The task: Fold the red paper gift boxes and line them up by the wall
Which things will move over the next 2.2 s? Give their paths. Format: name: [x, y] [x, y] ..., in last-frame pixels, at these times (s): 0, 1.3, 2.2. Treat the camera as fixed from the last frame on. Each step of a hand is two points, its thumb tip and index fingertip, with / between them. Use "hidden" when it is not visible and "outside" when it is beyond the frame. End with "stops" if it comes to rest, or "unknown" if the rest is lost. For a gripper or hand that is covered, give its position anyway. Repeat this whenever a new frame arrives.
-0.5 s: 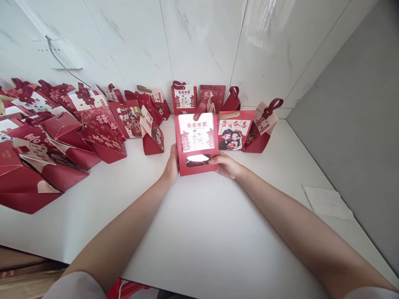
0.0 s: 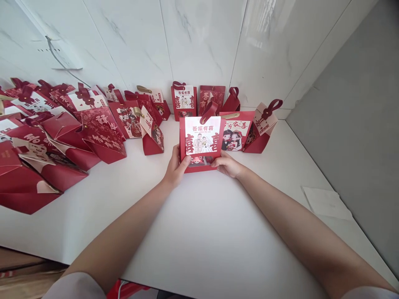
red gift box with white illustrated card and window: [201, 143] [178, 131] [177, 130]
left hand: [189, 156]/[188, 144] [174, 145]/[179, 142] [171, 145]/[174, 143]
right hand: [212, 165]/[204, 149] [210, 144]/[201, 147] [206, 150]/[199, 154]

